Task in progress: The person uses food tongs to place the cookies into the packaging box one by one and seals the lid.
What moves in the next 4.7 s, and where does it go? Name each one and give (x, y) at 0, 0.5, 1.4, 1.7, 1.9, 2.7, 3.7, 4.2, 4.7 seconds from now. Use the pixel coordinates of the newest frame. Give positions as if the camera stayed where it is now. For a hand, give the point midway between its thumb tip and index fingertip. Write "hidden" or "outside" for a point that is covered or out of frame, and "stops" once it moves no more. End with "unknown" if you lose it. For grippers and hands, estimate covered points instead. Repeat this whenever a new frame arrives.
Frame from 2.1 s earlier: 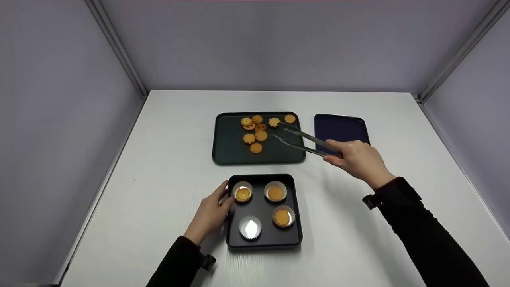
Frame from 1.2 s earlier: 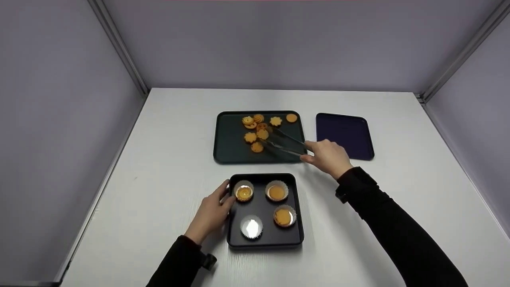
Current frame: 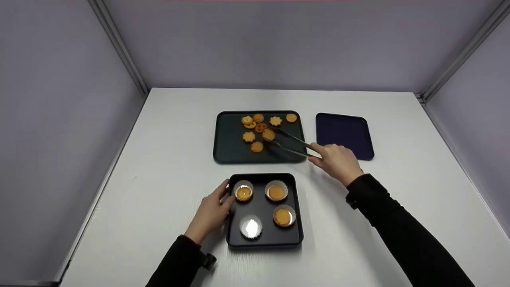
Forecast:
metal tongs with red handles: (305, 151) (309, 156) (311, 203) (310, 209) (308, 211) (305, 213) (319, 201) (346, 177) (362, 182)
round chocolate chip cookie: (269, 136) (264, 139) (253, 207) (252, 216) (251, 221) (251, 226) (249, 230) stops
right hand: (308, 154) (315, 162) (318, 205) (317, 211) (316, 214) (310, 216) (325, 202) (352, 183) (367, 187)

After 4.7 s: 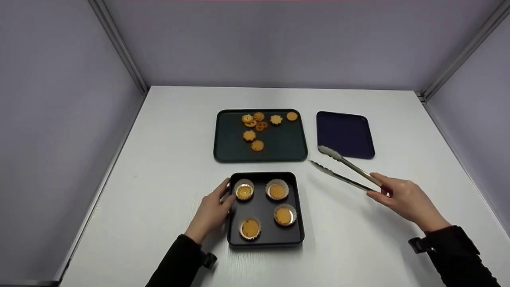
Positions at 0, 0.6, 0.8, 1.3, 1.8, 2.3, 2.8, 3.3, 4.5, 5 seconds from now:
metal tongs with red handles: (363, 181) (369, 187) (368, 189) (367, 192) stops
dark blue square lid: (345, 135) (345, 135) (345, 135) (345, 135) (345, 135) (345, 135) (354, 143) (373, 131) (305, 175) (278, 198)
left hand: (231, 187) (230, 187) (231, 187) (231, 187) (230, 187) (230, 187) (230, 187) (230, 187) (229, 179) (238, 178)
right hand: (368, 186) (372, 193) (369, 194) (368, 196) (373, 178) (364, 161) (372, 169) (393, 144) (335, 138) (297, 154)

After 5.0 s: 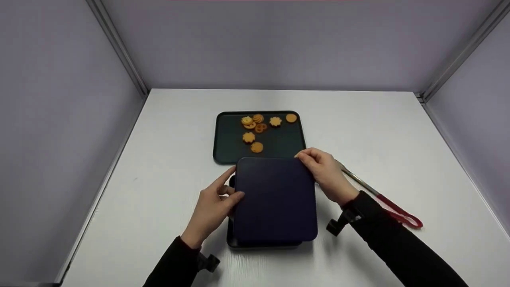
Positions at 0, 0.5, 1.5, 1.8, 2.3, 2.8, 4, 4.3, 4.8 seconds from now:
dark blue square lid: (276, 199) (264, 202) (266, 214) (267, 215) (267, 214) (267, 214) (267, 206) stops
left hand: (237, 180) (230, 184) (229, 196) (230, 198) (230, 190) (235, 180) (242, 175) stops
right hand: (295, 156) (286, 167) (283, 175) (283, 177) (289, 179) (283, 222) (296, 192) (290, 186) (270, 235)

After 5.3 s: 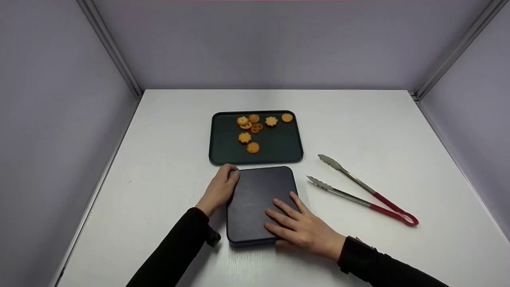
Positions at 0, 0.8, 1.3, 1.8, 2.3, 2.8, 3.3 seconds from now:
left hand: (238, 172) (238, 172) (239, 174) (240, 174) (251, 192) unknown
right hand: (268, 233) (268, 237) (271, 234) (276, 231) (285, 225) stops

